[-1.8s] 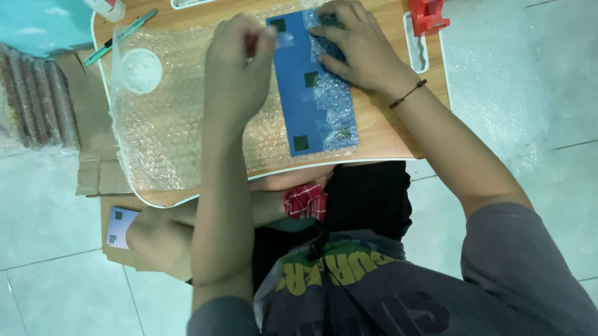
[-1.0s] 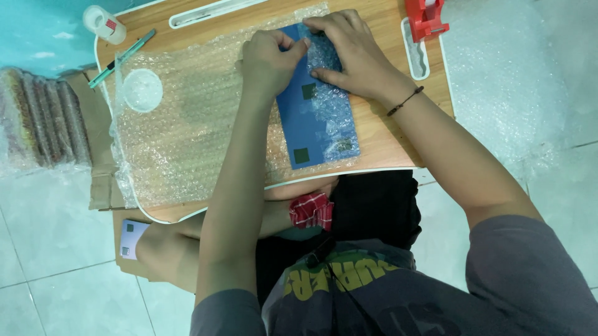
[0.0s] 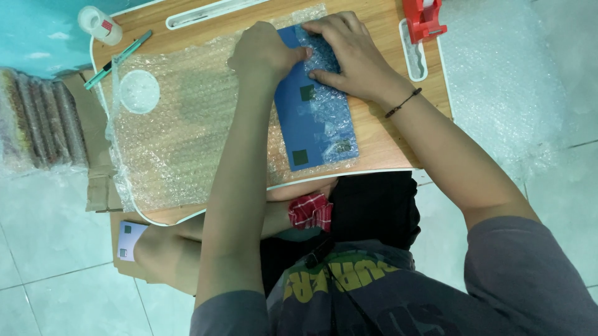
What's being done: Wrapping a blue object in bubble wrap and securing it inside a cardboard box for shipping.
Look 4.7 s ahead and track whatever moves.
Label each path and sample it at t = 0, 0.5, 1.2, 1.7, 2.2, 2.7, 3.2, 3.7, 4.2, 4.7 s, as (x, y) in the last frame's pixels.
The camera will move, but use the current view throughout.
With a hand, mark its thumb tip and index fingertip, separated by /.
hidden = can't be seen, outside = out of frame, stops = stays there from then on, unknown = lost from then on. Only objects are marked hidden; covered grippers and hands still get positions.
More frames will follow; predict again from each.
clear bubble wrap sheet: (222, 116) (222, 116) (222, 116) (221, 115) (228, 108) (235, 113) (237, 106) (245, 104) (247, 107) (250, 109)
left hand: (307, 52)/(280, 55) (291, 57)/(269, 49) (299, 47)/(271, 42) (289, 59)/(274, 52) (279, 52)/(272, 48) (295, 44)/(277, 47) (300, 101)/(279, 75) (314, 86)/(276, 69) (209, 133)/(169, 115) (208, 164)/(195, 173)
right hand: (313, 75)/(305, 28) (313, 76)/(305, 29) (314, 75)/(306, 28) (313, 74)/(305, 28) (312, 75)/(305, 25) (313, 73)/(305, 26) (314, 71)/(308, 27) (316, 56)/(307, 30) (314, 56)/(308, 27) (308, 60)/(306, 28)

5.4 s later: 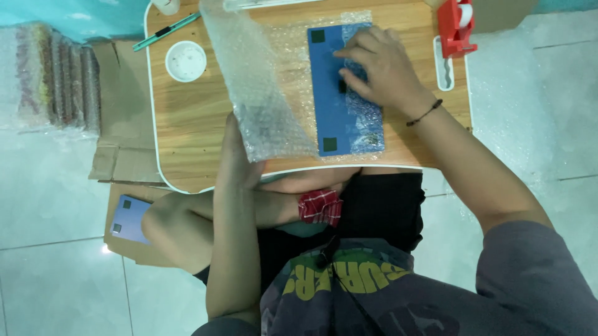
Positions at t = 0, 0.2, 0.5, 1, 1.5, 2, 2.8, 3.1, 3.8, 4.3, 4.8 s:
blue rectangular plate with black pads: (346, 89) (346, 89) (342, 81) (340, 87) (327, 94) (327, 94) (332, 110) (316, 110) (321, 114) (319, 112) (324, 115)
clear bubble wrap sheet: (285, 91) (286, 87) (274, 94) (259, 106) (364, 81) (370, 91) (370, 91) (328, 83) stops
left hand: (228, 118)/(251, 109) (234, 120)/(250, 113) (210, 130)/(217, 122) (140, 139)/(94, 104) (475, 68)/outside (473, 106)/(499, 38) (291, 74)/(278, 62) (257, 105)/(244, 114) (252, 38)/(251, 41) (261, 52)/(253, 57) (272, 80)/(256, 80)
right hand: (341, 69)/(338, 56) (280, 145)/(283, 115) (286, 160)/(284, 136) (349, 116)/(360, 83) (353, 129)/(360, 96) (430, 156)/(433, 149) (438, 117)/(441, 111) (406, 43)/(407, 56) (422, 25)/(415, 40) (418, 30)/(413, 35) (381, 99)/(406, 84)

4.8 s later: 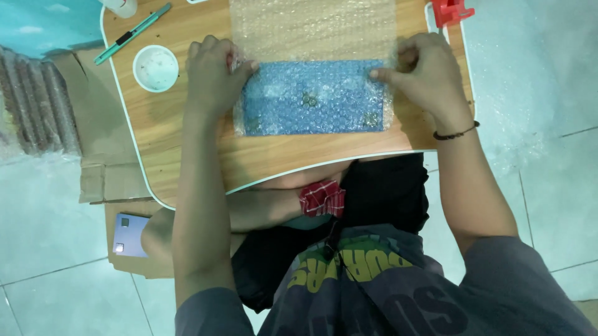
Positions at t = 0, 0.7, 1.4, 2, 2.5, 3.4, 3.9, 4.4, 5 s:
blue rectangular plate with black pads: (313, 98) (311, 95) (305, 119) (303, 123) (305, 120) (305, 120) (303, 116) stops
clear bubble wrap sheet: (314, 63) (309, 65) (294, 87) (295, 90) (295, 87) (293, 87) (285, 66) (286, 65) (288, 61)
left hand: (254, 64)/(235, 66) (237, 67)/(233, 65) (227, 100)/(220, 103) (223, 98)/(221, 99) (221, 96)/(219, 96) (222, 97)/(215, 94) (219, 95)/(211, 95) (224, 93)/(216, 92) (221, 90)/(216, 89)
right hand: (373, 76)/(399, 57) (381, 37)/(387, 34) (360, 51)/(366, 46) (360, 55)/(367, 44) (360, 52)/(364, 38) (358, 54)/(362, 32) (357, 47)/(362, 30) (357, 47)/(364, 36) (360, 45)/(367, 31)

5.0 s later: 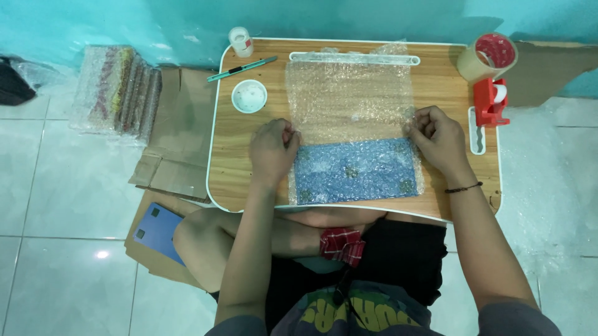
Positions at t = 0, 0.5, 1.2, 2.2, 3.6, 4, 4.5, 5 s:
blue rectangular plate with black pads: (354, 172) (355, 171) (355, 170) (353, 172) (355, 170) (353, 173) (350, 156) (355, 143)
left hand: (297, 134)/(292, 133) (296, 134)/(290, 134) (296, 135)/(291, 133) (293, 140)/(282, 151) (297, 145)/(290, 149) (298, 140)/(294, 147) (280, 127)/(283, 131) (284, 131)/(281, 130)
right hand: (409, 130)/(416, 122) (410, 126)/(416, 121) (415, 123)/(419, 119) (431, 155)/(441, 147) (410, 133)/(411, 132) (412, 134)/(414, 129) (429, 121)/(433, 103) (425, 137)/(452, 117)

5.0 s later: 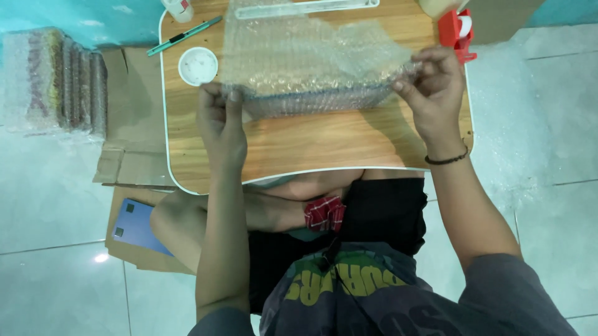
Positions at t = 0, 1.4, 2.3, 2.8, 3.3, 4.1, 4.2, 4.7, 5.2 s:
blue rectangular plate with black pads: (318, 101) (316, 130) (316, 131) (313, 126) (314, 124) (311, 117) (312, 123) stops
clear bubble wrap sheet: (314, 73) (316, 110) (316, 111) (313, 106) (313, 112) (312, 120) stops
left hand: (236, 96)/(232, 95) (258, 131)/(248, 134) (253, 104)/(247, 98) (249, 97)/(245, 83) (252, 102)/(248, 92) (262, 151)/(253, 145) (266, 159)/(259, 155) (267, 145)/(259, 156) (262, 137)/(238, 127)
right hand: (393, 85)/(420, 59) (372, 129)/(390, 99) (370, 96)/(380, 57) (374, 88)/(385, 48) (373, 93)/(380, 56) (383, 142)/(409, 91) (375, 155)/(382, 130) (367, 133)/(379, 145) (365, 135)/(361, 79)

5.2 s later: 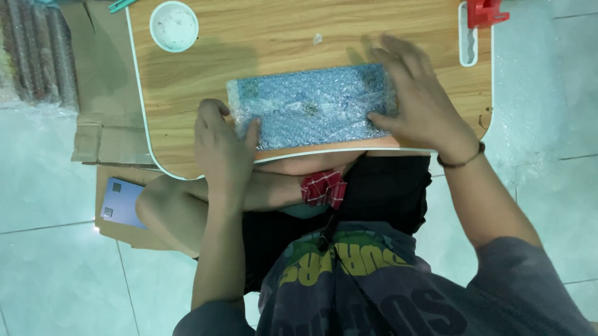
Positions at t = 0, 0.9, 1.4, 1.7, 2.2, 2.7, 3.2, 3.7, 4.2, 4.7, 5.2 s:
blue rectangular plate with black pads: (311, 107) (326, 75) (316, 73) (313, 77) (299, 71) (285, 72) stops
clear bubble wrap sheet: (311, 107) (326, 75) (316, 73) (313, 77) (299, 71) (285, 72) stops
left hand: (255, 122)/(226, 112) (323, 102)/(305, 61) (324, 95)/(299, 56) (340, 123)/(299, 61) (296, 128)/(311, 59) (313, 107)/(303, 63) (295, 106)/(274, 67) (299, 109)/(259, 71) (299, 112)/(256, 76) stops
right hand: (373, 118)/(373, 51) (353, 134)/(369, 101) (319, 136)/(349, 77) (335, 161)/(347, 97) (355, 106)/(349, 31) (347, 102)/(337, 61) (338, 107)/(333, 64) (319, 104)/(317, 74) stops

